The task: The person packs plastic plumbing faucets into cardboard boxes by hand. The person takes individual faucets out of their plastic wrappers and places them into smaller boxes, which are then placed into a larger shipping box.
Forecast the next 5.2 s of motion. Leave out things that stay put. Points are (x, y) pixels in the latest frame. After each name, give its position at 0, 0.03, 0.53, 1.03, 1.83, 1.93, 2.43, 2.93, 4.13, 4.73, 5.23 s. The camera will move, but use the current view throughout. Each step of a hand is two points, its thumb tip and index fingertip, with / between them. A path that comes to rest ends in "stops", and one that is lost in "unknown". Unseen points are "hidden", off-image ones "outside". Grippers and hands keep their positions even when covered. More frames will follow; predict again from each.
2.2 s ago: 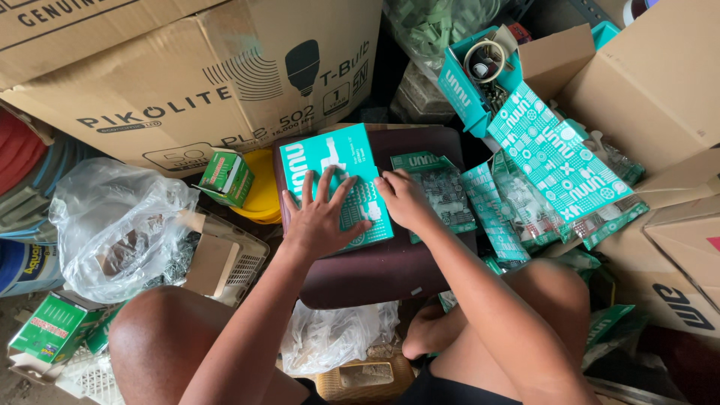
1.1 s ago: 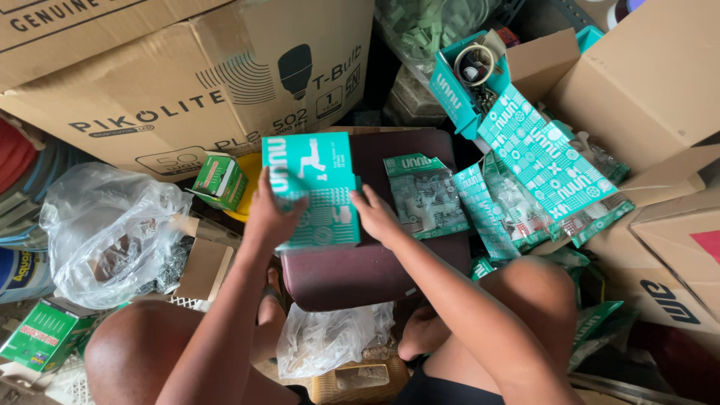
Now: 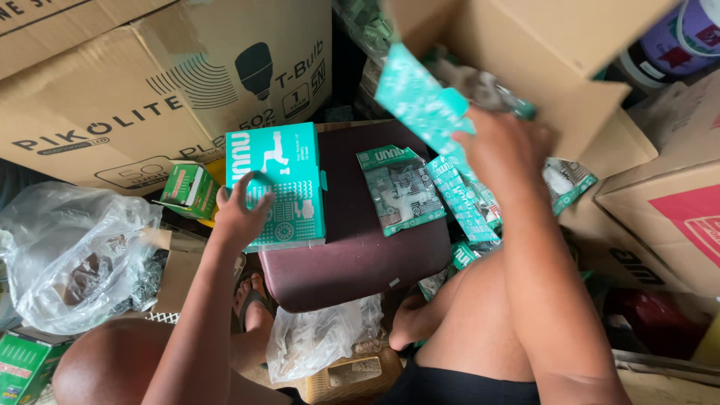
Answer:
open teal box with loose white faucets: (478, 96) (458, 90) (273, 167) (285, 157) (335, 204) (328, 192) (302, 129) (343, 123) (384, 126) (363, 71) (363, 71)
teal UNNU box filled with bagged faucets: (484, 202) (484, 202) (484, 202) (484, 202) (484, 202) (484, 202) (484, 202) (484, 202) (484, 202) (531, 185) (517, 184)
bagged white faucet with green header: (402, 189) (402, 189) (402, 189) (402, 189) (400, 189) (400, 189) (399, 189) (406, 195) (545, 154) (540, 155) (523, 153)
left hand: (270, 192)/(256, 173) (266, 188)/(253, 173) (192, 166)/(182, 146) (191, 168)/(167, 190) (252, 205)/(264, 195) (242, 194)/(253, 183) (247, 168)/(240, 154) (295, 167)/(287, 155) (332, 127)/(339, 131) (477, 159)/(454, 145) (458, 153)/(453, 148)
right hand: (456, 136)/(465, 120) (444, 139)/(452, 125) (316, 192)/(313, 188) (482, 158)/(512, 120) (464, 149)/(489, 95) (472, 143)/(499, 95) (406, 197)/(428, 185) (399, 213)/(437, 195) (562, 163)/(608, 153) (590, 182)/(567, 209) (548, 175)/(541, 197)

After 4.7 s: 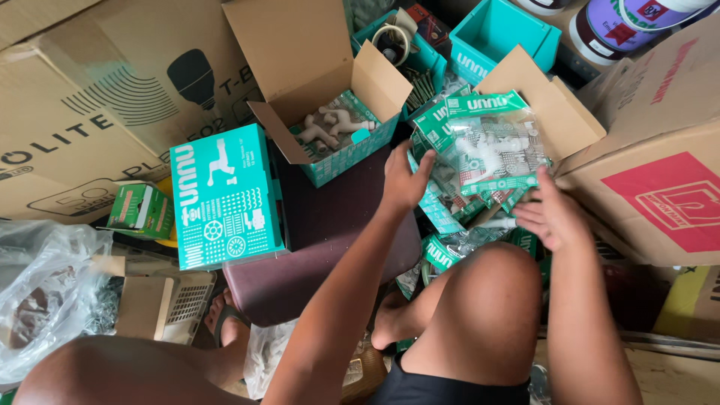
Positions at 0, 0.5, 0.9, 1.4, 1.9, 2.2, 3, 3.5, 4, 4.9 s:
teal UNNU box filled with bagged faucets: (472, 180) (470, 179) (461, 176) (373, 210) (341, 226) stops
bagged white faucet with green header: (495, 143) (480, 142) (484, 142) (374, 193) (330, 220) (339, 219) (323, 200) (332, 199) (338, 191) (207, 192)
left hand: (431, 152)/(410, 139) (417, 146)/(413, 142) (417, 152)/(415, 151) (330, 259)/(327, 260) (299, 281)/(286, 267) (311, 281)/(259, 247) (329, 241)/(315, 194) (338, 254)/(342, 198) (329, 253)/(267, 191) (194, 204)/(197, 203)
right hand: (543, 167)/(526, 194) (504, 163)/(502, 185) (505, 169)/(500, 187) (409, 198)/(427, 193) (377, 217)/(371, 201) (390, 199)/(407, 185) (381, 182)/(381, 186) (329, 207)/(362, 177) (364, 189)/(375, 169) (346, 258)/(323, 216)

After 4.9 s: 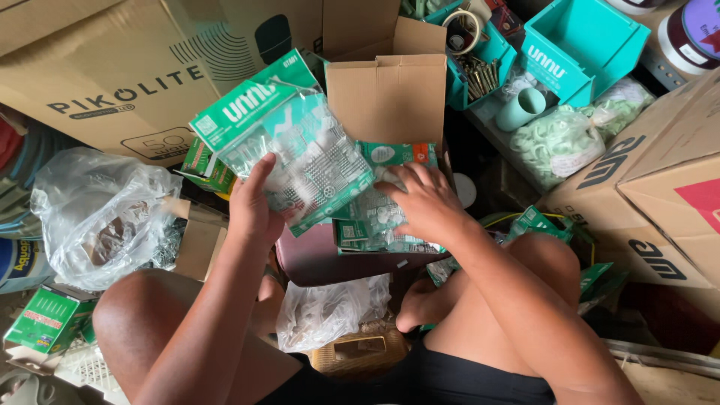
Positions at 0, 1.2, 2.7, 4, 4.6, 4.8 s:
bagged white faucet with green header: (283, 144) (250, 149) (239, 124) stops
bagged white faucet with orange label: (388, 180) (322, 140) (304, 126) (294, 127) stops
left hand: (273, 152)/(272, 153) (225, 100)/(258, 115) (328, 183)/(315, 142) (386, 245)/(377, 192) (384, 233)/(375, 198) (387, 233)/(374, 194)
right hand: (395, 229)/(378, 187) (342, 140)/(366, 127) (419, 259)/(386, 199) (408, 247)/(396, 186) (392, 236)/(391, 187) (396, 243)/(393, 189)

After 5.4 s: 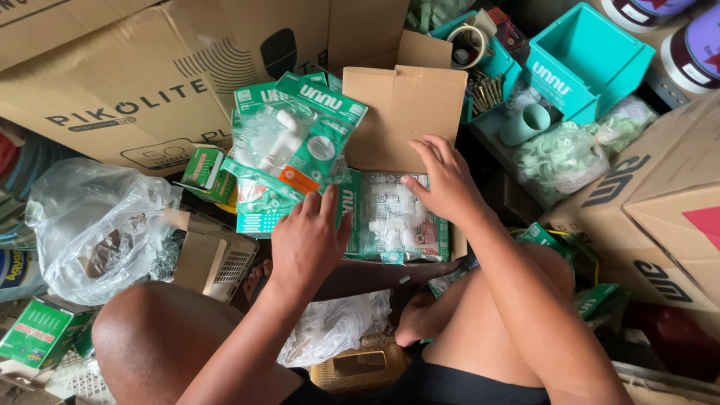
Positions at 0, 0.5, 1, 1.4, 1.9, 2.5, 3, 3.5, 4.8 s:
bagged white faucet with orange label: (295, 139) (279, 124) (290, 129) stops
left hand: (348, 217)/(334, 185) (313, 176)/(311, 150) (348, 221)/(345, 186) (391, 248)/(396, 217) (416, 236)/(420, 200) (359, 244)/(333, 203) (364, 245)/(351, 215) (374, 259)/(359, 206) (338, 246)/(325, 222)
right hand: (406, 180)/(411, 143) (412, 182)/(416, 146) (435, 147)/(468, 112) (446, 181)/(468, 159) (446, 213)/(438, 193) (436, 228)/(424, 183) (420, 218)/(370, 213) (405, 221)/(372, 220) (373, 239)/(350, 195)

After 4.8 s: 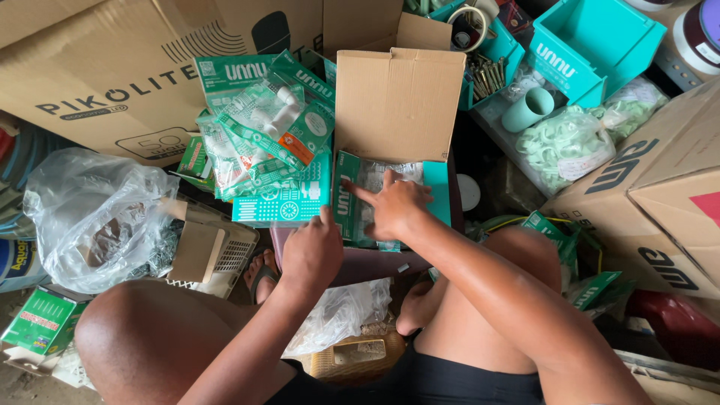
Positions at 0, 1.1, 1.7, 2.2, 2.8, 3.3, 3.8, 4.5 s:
teal UNNU box filled with bagged faucets: (391, 202) (394, 200) (392, 201) (389, 202) (390, 196) stops
left hand: (334, 234)/(321, 210) (422, 279)/(425, 219) (416, 276)/(427, 218) (410, 277)/(426, 218) (387, 233)/(425, 211) (390, 234)/(410, 203) (368, 252)/(380, 222) (365, 262)/(367, 229)
right hand: (369, 226)/(345, 182) (419, 184)/(392, 146) (444, 103)/(466, 57) (435, 83)/(435, 48) (452, 170)/(443, 150) (418, 209)/(414, 175) (399, 227)/(396, 184) (397, 235)/(392, 195)

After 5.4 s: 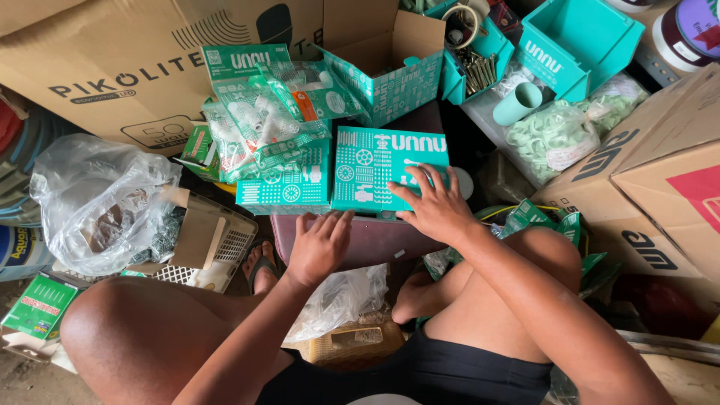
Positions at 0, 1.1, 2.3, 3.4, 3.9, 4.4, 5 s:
teal UNNU box filled with bagged faucets: (390, 172) (391, 171) (389, 169) (441, 174) (491, 163) (487, 160) (498, 158)
left hand: (350, 229)/(352, 210) (344, 213)/(360, 197) (367, 222)/(327, 218) (407, 168)/(389, 181) (474, 165)/(459, 169) (431, 197)/(419, 168) (280, 119)/(286, 110)
right hand: (399, 215)/(391, 188) (397, 223)/(388, 186) (401, 215)/(388, 181) (457, 171)/(478, 145) (508, 155)/(544, 158) (472, 144)/(488, 117) (373, 106)/(380, 100)

